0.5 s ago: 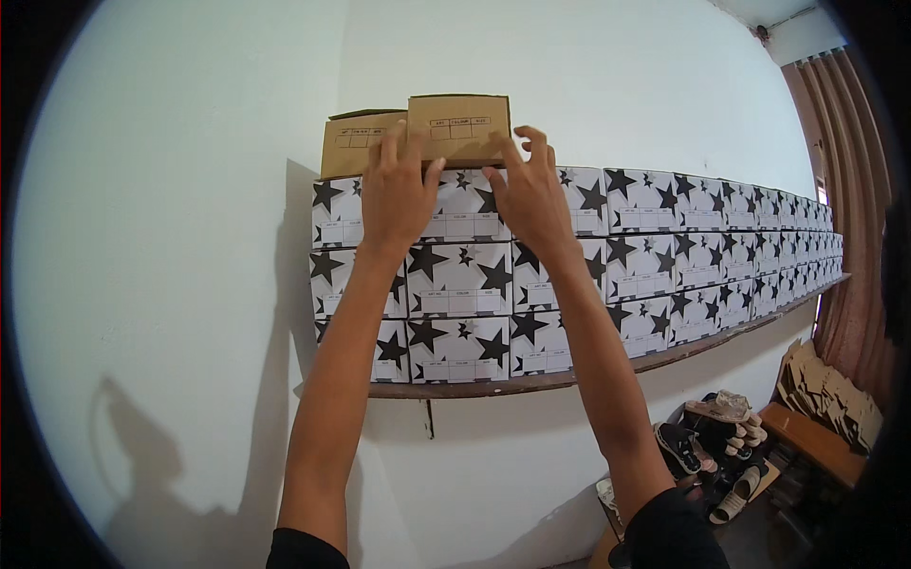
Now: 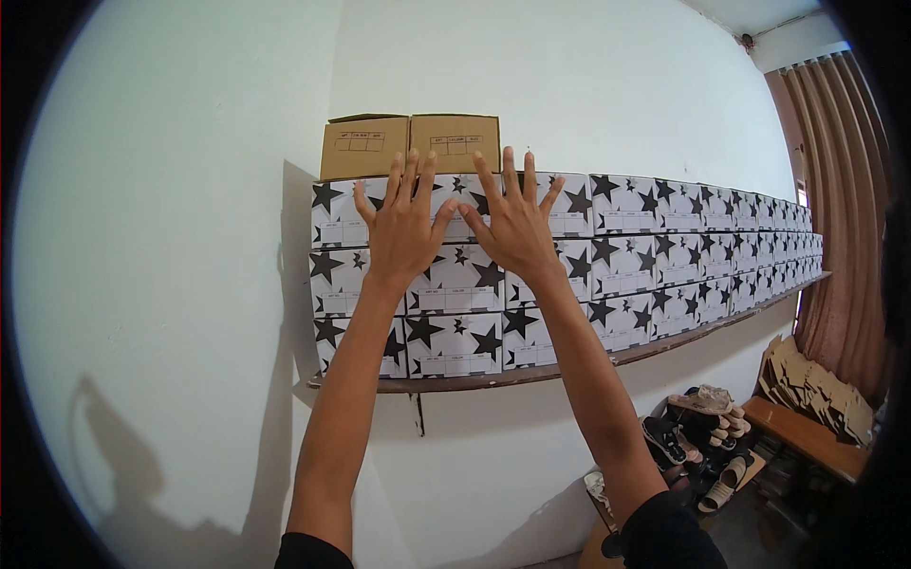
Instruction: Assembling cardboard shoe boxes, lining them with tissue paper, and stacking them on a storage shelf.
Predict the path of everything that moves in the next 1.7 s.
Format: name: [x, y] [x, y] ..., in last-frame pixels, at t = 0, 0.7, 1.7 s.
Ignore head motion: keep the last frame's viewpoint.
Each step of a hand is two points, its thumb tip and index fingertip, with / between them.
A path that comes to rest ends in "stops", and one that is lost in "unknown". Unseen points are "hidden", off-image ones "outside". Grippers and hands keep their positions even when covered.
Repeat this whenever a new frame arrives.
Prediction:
right hand: [465, 208]/[485, 162] [479, 208]/[507, 163] [450, 211]/[484, 168]

